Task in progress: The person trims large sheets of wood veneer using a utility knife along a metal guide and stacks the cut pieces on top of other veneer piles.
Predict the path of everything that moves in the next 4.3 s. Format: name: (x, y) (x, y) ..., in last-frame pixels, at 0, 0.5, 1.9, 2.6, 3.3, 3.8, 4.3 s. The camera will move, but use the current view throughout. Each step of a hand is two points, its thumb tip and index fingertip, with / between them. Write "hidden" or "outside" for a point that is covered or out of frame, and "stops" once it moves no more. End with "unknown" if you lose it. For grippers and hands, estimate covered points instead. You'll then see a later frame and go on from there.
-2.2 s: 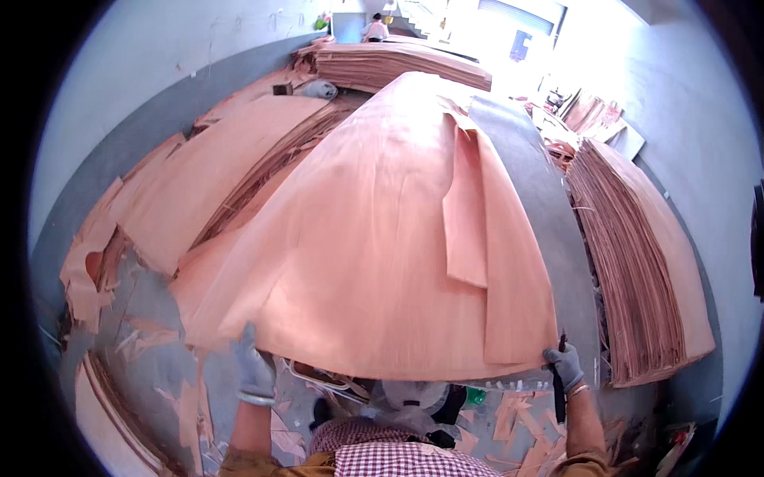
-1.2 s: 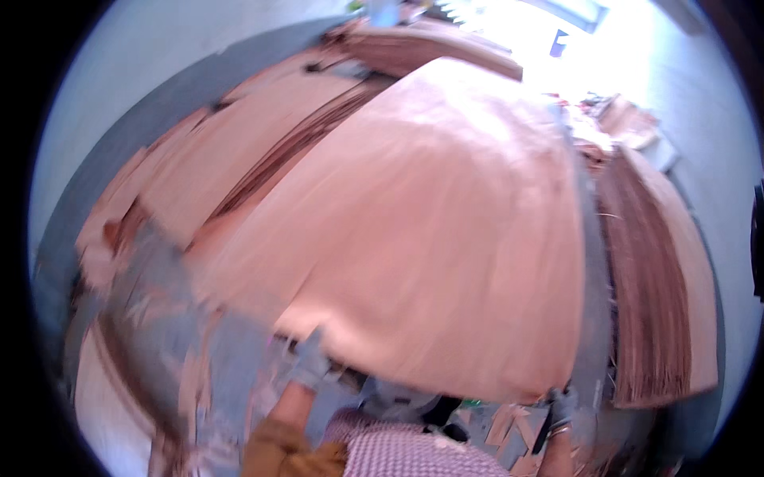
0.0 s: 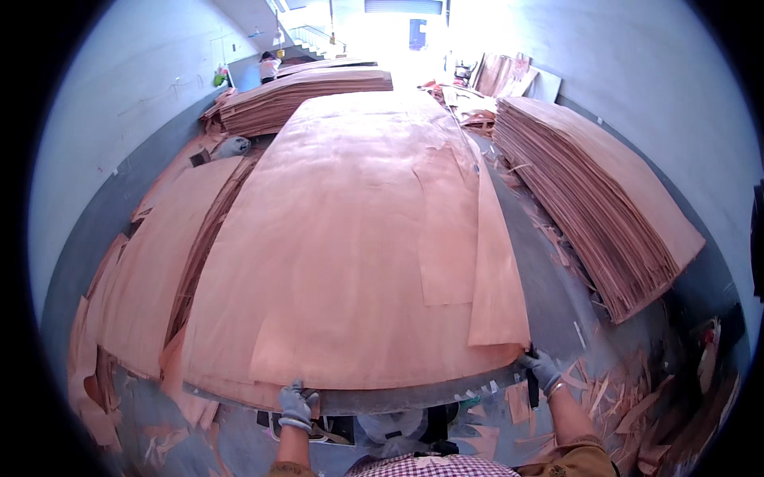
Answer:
large wood veneer sheet: (352, 227) (378, 251) (304, 266) stops
black utility knife: (531, 363) (556, 391) (371, 350) (213, 345) (208, 359) (298, 350) (284, 367)
long blue rod: hidden (525, 262) (429, 197) stops
narrow jagged veneer strip: (492, 244) (392, 229) stops
long white tape strip: hidden hidden (368, 366) (238, 364) (234, 373) (302, 389) (313, 390)
left hand: (294, 376)/(296, 376) (298, 380)/(297, 379) (201, 378)/(194, 375) (212, 376)/(197, 365) (220, 372)/(212, 356) (216, 372)/(207, 358) (275, 393)/(262, 376)
right hand: (520, 356)/(520, 356) (551, 387)/(551, 386) (366, 360)/(363, 361) (216, 355)/(215, 355) (208, 372)/(213, 372) (296, 367)/(295, 369) (286, 374)/(289, 373)

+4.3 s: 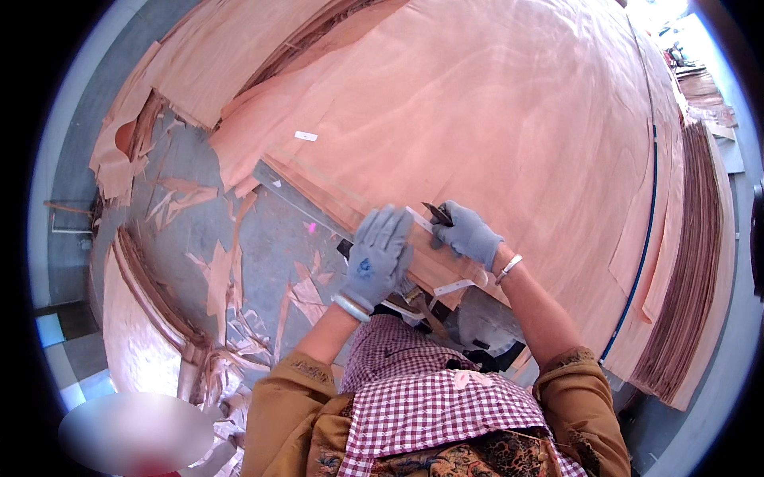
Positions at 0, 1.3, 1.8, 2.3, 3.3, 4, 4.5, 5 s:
black utility knife: (438, 215) (528, 284) (519, 274) (521, 341) (566, 469) (636, 419) (677, 362) (696, 287)
long white tape strip: (460, 268) (512, 283) (502, 270) (504, 337) (569, 461) (637, 412) (675, 358) (693, 289)
left hand: (407, 246)/(406, 215) (430, 251)/(439, 236) (425, 255)/(431, 238) (365, 223)/(376, 211) (574, 415)/(575, 408) (633, 346)/(634, 338) (633, 323)/(633, 314) (672, 252)/(670, 247)
right hand: (437, 227)/(438, 225) (518, 292)/(515, 284) (512, 281)/(507, 270) (508, 349)/(503, 338) (562, 468)/(564, 464) (634, 419)/(636, 414) (674, 364)/(673, 362) (694, 290)/(694, 285)

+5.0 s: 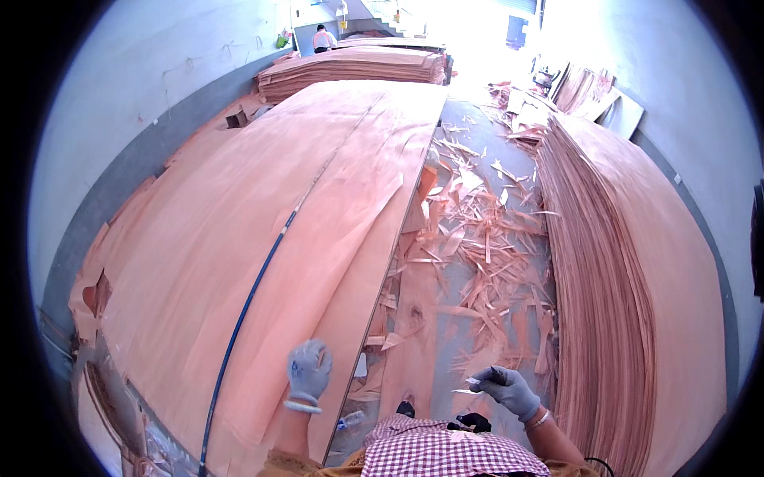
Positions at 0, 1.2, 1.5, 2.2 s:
black utility knife: (487, 377) (478, 165) (468, 132) (382, 144)
narrow jagged veneer strip: (310, 268) (343, 89) (324, 123) (339, 154)
long white tape strip: (473, 385) (471, 169) (460, 135) (404, 145)
left hand: (329, 354)/(323, 348) (318, 112)/(308, 105) (324, 150)/(318, 143) (383, 164)/(372, 159)
right hand: (481, 385)/(474, 377) (476, 169)/(471, 170) (465, 134)/(462, 136) (387, 145)/(386, 148)

